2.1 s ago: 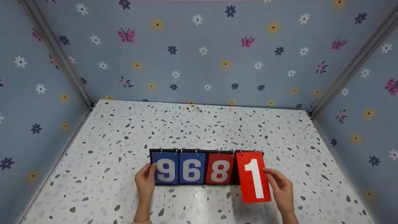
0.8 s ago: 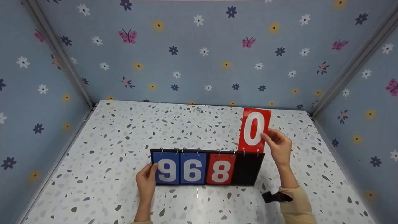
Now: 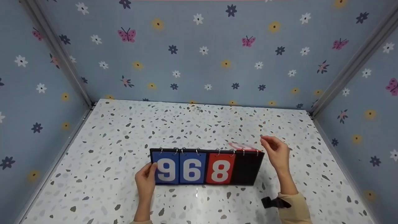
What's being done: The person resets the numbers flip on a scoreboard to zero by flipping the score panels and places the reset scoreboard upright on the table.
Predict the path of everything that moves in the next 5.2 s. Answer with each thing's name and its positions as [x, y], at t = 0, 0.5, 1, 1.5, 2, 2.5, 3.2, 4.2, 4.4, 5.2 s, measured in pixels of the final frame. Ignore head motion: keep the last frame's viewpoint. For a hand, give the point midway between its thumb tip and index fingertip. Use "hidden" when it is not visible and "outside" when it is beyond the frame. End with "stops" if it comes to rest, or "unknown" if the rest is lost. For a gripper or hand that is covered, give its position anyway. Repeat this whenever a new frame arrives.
red number card 8/7: [220, 169] [220, 169] [220, 169] [220, 169] [220, 170] [221, 172] [222, 178] [229, 141] [228, 135] [224, 130]
right hand: [257, 136] [255, 152] [236, 164] [227, 168] [225, 169] [225, 170] [229, 172] [234, 143] [233, 136] [229, 127]

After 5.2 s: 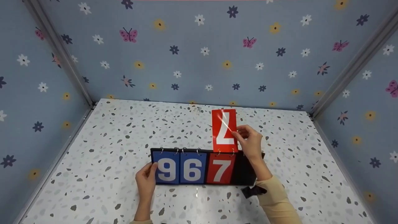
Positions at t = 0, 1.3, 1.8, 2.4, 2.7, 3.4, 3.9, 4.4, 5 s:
red number card 7/6: [220, 169] [220, 169] [220, 169] [220, 169] [220, 169] [221, 169] [221, 170] [222, 174] [225, 178]
right hand: [230, 127] [231, 137] [231, 135] [234, 149] [233, 159] [225, 167] [225, 168] [227, 169] [231, 166]

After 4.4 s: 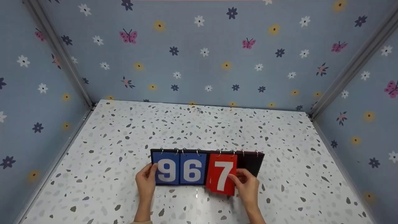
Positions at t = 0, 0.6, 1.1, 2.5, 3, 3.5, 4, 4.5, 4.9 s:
red number card 7/6: [222, 174] [225, 179] [228, 168] [223, 137] hidden hidden hidden hidden hidden
right hand: [227, 169] [231, 166] [233, 158] [229, 133] [234, 142] [232, 160] [227, 167] stops

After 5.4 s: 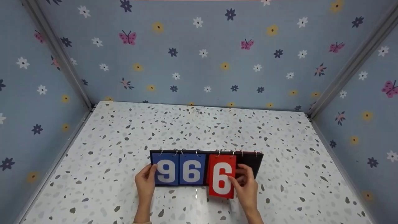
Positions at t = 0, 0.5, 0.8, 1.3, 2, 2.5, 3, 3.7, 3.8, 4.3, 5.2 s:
red number card 6/5: [222, 176] [225, 179] [226, 176] [223, 154] [223, 131] [219, 145] hidden hidden hidden hidden hidden
right hand: [228, 167] [232, 168] [233, 166] [232, 152] [228, 134] [227, 133] [231, 141] [229, 162] [228, 163] [224, 168] [225, 169]

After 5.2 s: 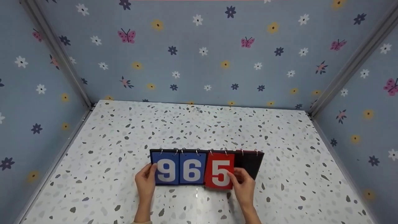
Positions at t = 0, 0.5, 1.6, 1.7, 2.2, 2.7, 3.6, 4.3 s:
red number card 5/4: [220, 172] [222, 176] [224, 156] [225, 151] [225, 131] [222, 132] hidden hidden
right hand: [225, 168] [227, 168] [231, 152] [231, 149] [229, 134] [227, 131] [234, 146] [228, 166]

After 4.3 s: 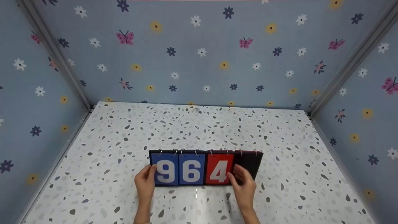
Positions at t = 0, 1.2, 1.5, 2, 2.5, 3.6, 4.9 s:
red number card 4/3: [219, 170] [218, 173] [220, 175] [223, 178] [227, 173] [222, 130] hidden
right hand: [227, 166] [223, 170] [225, 167] [227, 169] [231, 162] [226, 131] [232, 153]

